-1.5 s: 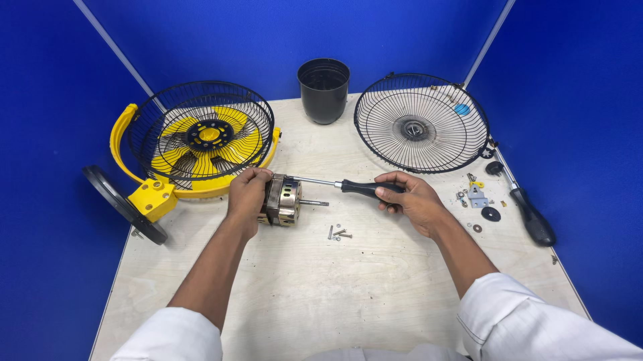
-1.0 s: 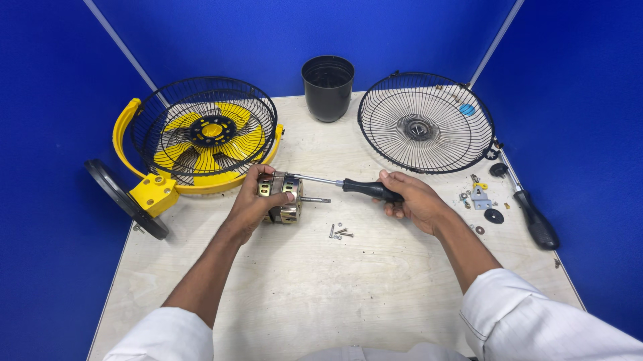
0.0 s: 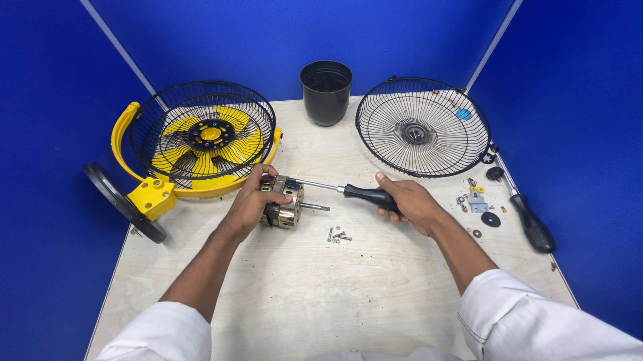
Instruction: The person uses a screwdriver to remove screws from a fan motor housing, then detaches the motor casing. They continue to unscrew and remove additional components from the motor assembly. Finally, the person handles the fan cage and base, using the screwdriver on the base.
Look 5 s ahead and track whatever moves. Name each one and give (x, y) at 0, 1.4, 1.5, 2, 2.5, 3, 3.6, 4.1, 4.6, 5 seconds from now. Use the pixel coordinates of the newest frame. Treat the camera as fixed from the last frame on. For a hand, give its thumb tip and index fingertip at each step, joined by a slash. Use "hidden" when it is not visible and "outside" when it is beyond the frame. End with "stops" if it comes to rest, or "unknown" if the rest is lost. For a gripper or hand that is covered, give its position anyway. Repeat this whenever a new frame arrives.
black-handled screwdriver: (351, 191) (350, 193) (350, 191) (348, 193) (349, 189) (351, 191) (350, 192) (352, 191) (350, 193) (372, 194)
left hand: (289, 198)/(277, 175) (287, 198)/(277, 176) (287, 198)/(277, 177) (285, 199)/(277, 176) (292, 192)/(275, 175) (295, 192)/(277, 176) (302, 197)/(276, 177) (301, 197)/(278, 176) (299, 196)/(275, 176) (305, 200)/(270, 177)
right hand: (378, 176)/(378, 204) (360, 208)/(360, 194) (362, 205)/(363, 193) (365, 209)/(365, 198) (366, 197)/(366, 191) (367, 196)/(366, 193) (369, 199)/(364, 191) (372, 194)/(366, 192) (369, 196)/(363, 194) (384, 202)/(383, 198)

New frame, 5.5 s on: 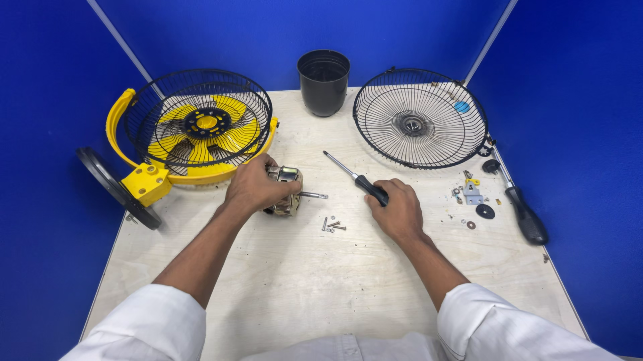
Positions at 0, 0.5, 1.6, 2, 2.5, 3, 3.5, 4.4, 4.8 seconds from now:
metal fan motor: (281, 192) (285, 188) (282, 203) stops
long steel bolt: (334, 224) (334, 224) hidden hidden hidden hidden hidden (362, 218) (360, 216)
long steel bolt: (325, 224) (325, 224) (336, 222) (340, 222) hidden hidden hidden hidden hidden
left hand: (295, 191)/(271, 169) (300, 207)/(274, 177) (294, 221)/(275, 179) (326, 241)/(330, 236) (326, 235)/(325, 232) (326, 234)/(328, 232) (334, 232)/(334, 229) (332, 229)/(333, 228) (334, 222)/(333, 222)
right hand: (368, 199)/(377, 189) (347, 213)/(345, 209) (325, 234)/(328, 229) (342, 221)/(342, 215) (333, 227)/(333, 224) (343, 218)/(333, 206) (350, 220)/(339, 209) (369, 215)/(362, 204) (355, 203)/(354, 188)

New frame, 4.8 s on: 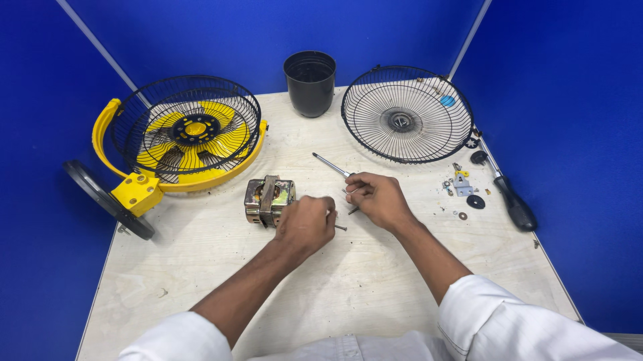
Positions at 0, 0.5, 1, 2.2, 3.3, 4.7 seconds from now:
left hand: (329, 218)/(328, 218) (258, 173)/(255, 178) (265, 173)/(266, 177) (268, 173)/(269, 177) (273, 191)/(267, 183) (260, 171)/(266, 168)
right hand: (349, 198)/(347, 184) (293, 179)/(287, 169) (293, 187)/(285, 181) (286, 181)/(282, 173) (281, 183)/(286, 183) (291, 182)/(291, 181)

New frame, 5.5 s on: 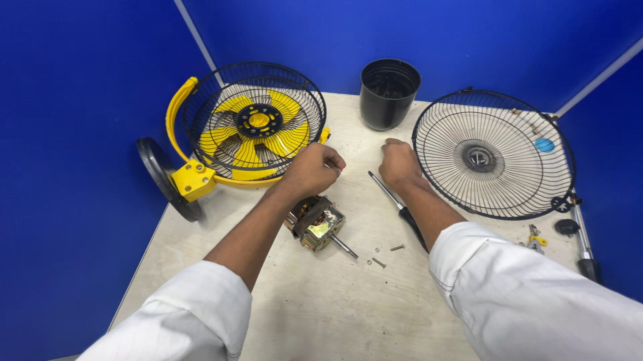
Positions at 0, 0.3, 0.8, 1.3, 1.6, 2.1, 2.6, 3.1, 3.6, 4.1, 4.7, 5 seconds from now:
left hand: (335, 172)/(341, 168) (322, 173)/(331, 169) (324, 184)/(324, 177) (314, 191)/(315, 186) (314, 191)/(315, 191) (315, 192)/(317, 193) (316, 195)/(312, 191) (314, 196)/(309, 179) (315, 197)/(312, 183) (309, 196)/(309, 177) (313, 188)/(314, 186) (319, 196)/(318, 192)
right hand: (390, 160)/(385, 152) (387, 169)/(376, 164) (331, 179)/(331, 166) (335, 188)/(330, 181) (332, 208)/(323, 195) (333, 207)/(332, 202) (334, 206)/(334, 203) (333, 210)/(333, 207) (333, 207)/(335, 206) (332, 208)/(333, 206) (334, 209)/(337, 208) (334, 214)/(336, 211)

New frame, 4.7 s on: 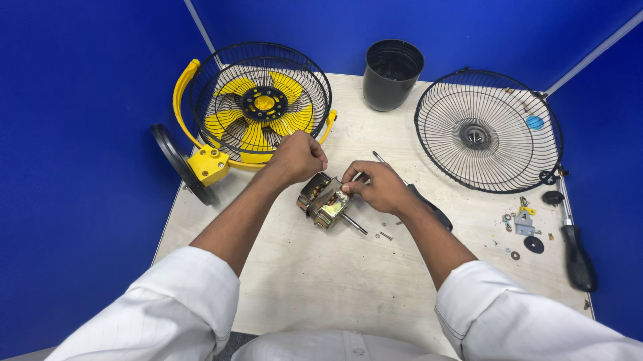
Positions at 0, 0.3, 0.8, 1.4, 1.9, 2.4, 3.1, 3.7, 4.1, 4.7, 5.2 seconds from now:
left hand: (321, 168)/(321, 167) (327, 176)/(326, 172) (329, 177)/(319, 171) (328, 178)/(321, 174) (327, 180)/(323, 179) (328, 180)/(329, 182) stops

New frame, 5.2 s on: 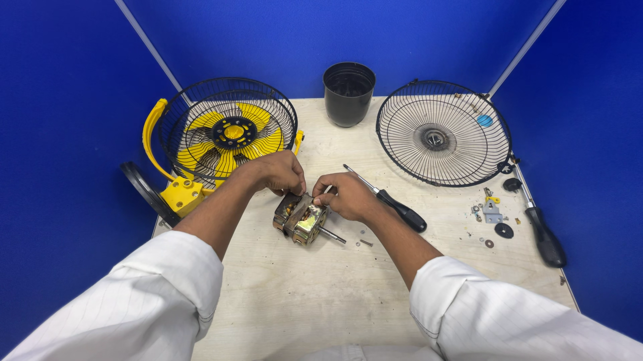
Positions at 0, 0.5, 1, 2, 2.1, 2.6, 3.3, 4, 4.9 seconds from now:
metal fan motor: (300, 218) (300, 218) (300, 219) (311, 219) (312, 218) (310, 203) stops
black-handled screwdriver: (383, 196) (383, 196) (383, 196) (383, 196) (383, 196) (380, 196) (370, 201) (372, 198) (373, 193)
left hand: (297, 192)/(301, 193) (297, 194)/(302, 193) (295, 195)/(303, 193) (325, 229)/(302, 194) (327, 226)/(303, 194) (323, 208)/(303, 180) (325, 200)/(297, 174) stops
right hand: (315, 203)/(316, 201) (315, 203)/(314, 202) (315, 204)/(316, 201) (328, 204)/(326, 195) (345, 207)/(344, 197) (404, 224)/(404, 198) (401, 222)/(392, 207) (402, 223)/(397, 204) (411, 199)/(410, 190)

